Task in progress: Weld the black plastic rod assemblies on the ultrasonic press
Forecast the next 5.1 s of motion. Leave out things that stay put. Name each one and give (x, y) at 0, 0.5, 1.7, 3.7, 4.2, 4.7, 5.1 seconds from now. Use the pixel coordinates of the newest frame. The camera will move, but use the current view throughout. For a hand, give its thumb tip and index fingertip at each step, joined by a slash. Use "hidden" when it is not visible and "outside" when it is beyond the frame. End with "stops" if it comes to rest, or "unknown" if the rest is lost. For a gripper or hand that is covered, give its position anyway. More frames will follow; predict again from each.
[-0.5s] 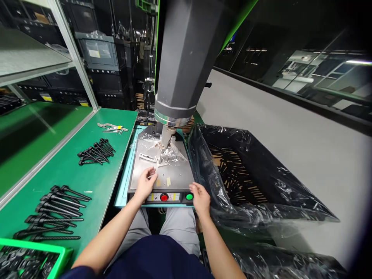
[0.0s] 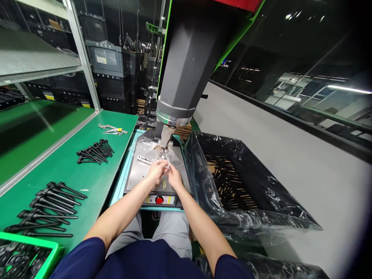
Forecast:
clear plastic film: (162, 154) (156, 149) (161, 155) stops
black plastic rod with cap: (162, 153) (165, 151) (120, 159) hidden hidden hidden hidden
black plastic rod: hidden hidden hidden hidden hidden (247, 243) (154, 200)
round black plastic cap: hidden hidden hidden hidden hidden (137, 232) (151, 194)
left hand: (170, 161)/(166, 162) (167, 153)/(164, 154) (126, 167)/(127, 170) outside (131, 243)/(134, 244) (138, 234)/(138, 230) (150, 196)/(150, 193)
right hand: (167, 169)/(165, 163) (163, 146)/(162, 145) (148, 182)/(148, 175) unknown

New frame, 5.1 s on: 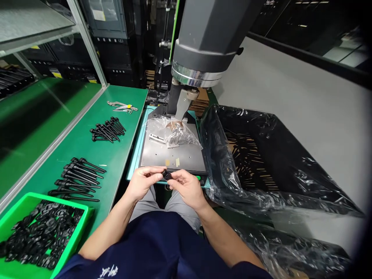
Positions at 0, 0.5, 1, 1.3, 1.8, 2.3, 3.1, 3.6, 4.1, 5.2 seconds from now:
clear plastic film: (174, 133) (174, 133) (174, 133) (174, 133) (175, 131) (171, 127) (169, 125) (170, 126) (174, 130) (174, 132)
black plastic rod: (169, 178) (169, 176) (169, 175) (172, 172) (181, 164) (177, 134) (174, 129) hidden hidden (173, 133)
round black plastic cap: (164, 173) (167, 173) (168, 172) (172, 169) (182, 152) hidden hidden hidden hidden hidden
left hand: (164, 175)/(164, 171) (166, 175)/(165, 172) (166, 175)/(166, 173) (170, 176)/(173, 170) (168, 136)/(164, 133) (175, 127)/(172, 121) (172, 127)/(169, 122) (174, 128)/(171, 123) (173, 130)/(169, 126) (146, 173)/(140, 166)
right hand: (167, 181)/(169, 178) (168, 178)/(169, 177) (168, 177)/(170, 175) (171, 173)/(173, 173) (181, 148)/(182, 151) (178, 132)/(180, 127) (178, 123)/(177, 122) (176, 123)/(177, 121) (181, 142)/(181, 138) (197, 177)/(206, 173)

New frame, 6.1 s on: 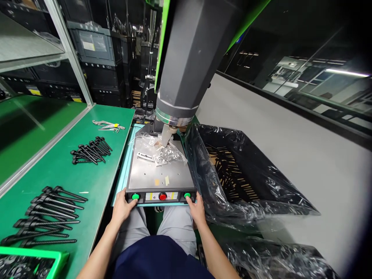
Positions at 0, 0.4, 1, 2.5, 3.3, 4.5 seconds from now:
clear plastic film: (162, 151) (162, 151) (161, 150) (156, 157) (156, 157) (168, 137)
black plastic rod: (161, 153) (161, 153) (161, 153) (107, 193) hidden hidden
left hand: (135, 198)/(127, 187) (134, 191)/(126, 183) (141, 187)/(140, 182) (122, 207)/(122, 203) (128, 209)/(129, 213) (155, 131)/(152, 127)
right hand: (188, 197)/(195, 190) (194, 192)/(199, 188) (168, 162)/(168, 154) (110, 200)/(108, 200) (103, 204)/(101, 203) (183, 129)/(184, 125)

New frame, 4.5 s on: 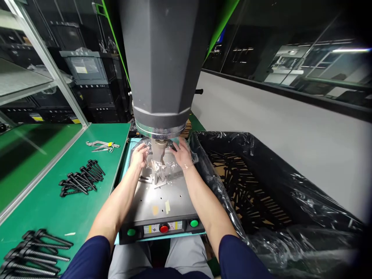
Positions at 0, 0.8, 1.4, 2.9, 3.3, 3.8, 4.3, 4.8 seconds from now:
clear plastic film: (161, 157) (156, 164) (154, 173) stops
black plastic rod: hidden hidden hidden hidden hidden (217, 222) (151, 235) (153, 235)
round black plastic cap: hidden hidden hidden hidden outside (112, 241) (142, 226) (144, 225)
left hand: (149, 149)/(145, 144) (145, 149)/(142, 147) (125, 177)/(123, 177) outside outside (106, 251)/(109, 240) (139, 229)/(138, 221) (142, 229)/(144, 220)
right hand: (179, 144)/(180, 140) (183, 161)/(180, 163) (174, 175)/(177, 170) unknown

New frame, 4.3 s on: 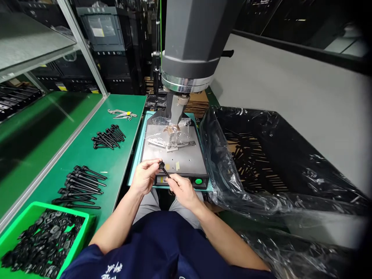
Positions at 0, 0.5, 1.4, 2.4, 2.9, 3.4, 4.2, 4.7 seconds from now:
clear plastic film: (171, 134) (171, 134) (171, 134) (168, 133) (165, 129) (167, 131) stops
black plastic rod: (167, 173) (168, 173) (179, 181) (185, 148) (170, 159) (174, 138) stops
round black plastic cap: (161, 164) (163, 165) (174, 167) (189, 137) (174, 147) hidden hidden hidden
left hand: (159, 164)/(157, 162) (161, 166)/(162, 162) (175, 168)/(176, 164) (156, 143)/(153, 145) (157, 130)/(157, 133) (166, 132)/(163, 135) stops
right hand: (168, 179)/(168, 186) (171, 178)/(169, 184) (176, 168)/(172, 171) (186, 139)/(188, 136) (169, 151)/(171, 147) (175, 135)/(174, 128) (173, 128)/(173, 128) (177, 135)/(178, 131)

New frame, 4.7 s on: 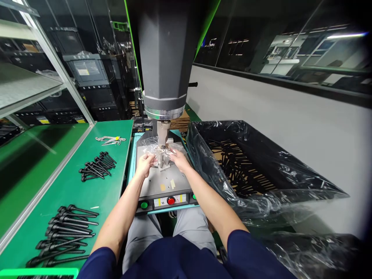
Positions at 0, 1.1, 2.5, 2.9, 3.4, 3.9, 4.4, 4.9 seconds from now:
black plastic rod: (162, 155) (162, 155) (162, 155) (162, 155) (163, 154) (173, 179) (158, 192) (115, 178)
round black plastic cap: hidden (163, 148) hidden hidden (163, 148) (172, 170) (162, 184) (110, 170)
left hand: (156, 154)/(152, 157) (143, 202)/(136, 193) (152, 176)/(147, 169) (160, 163)/(156, 163) (160, 159)/(157, 158) (158, 164)/(155, 163) (163, 201)/(163, 196) (123, 182)/(122, 183)
right hand: (167, 154)/(167, 150) (197, 195)/(203, 183) (201, 181)/(202, 176) (174, 169)/(173, 166) (163, 149)/(161, 146) (168, 173)/(171, 169) (156, 191)/(159, 183) (155, 191)/(155, 188)

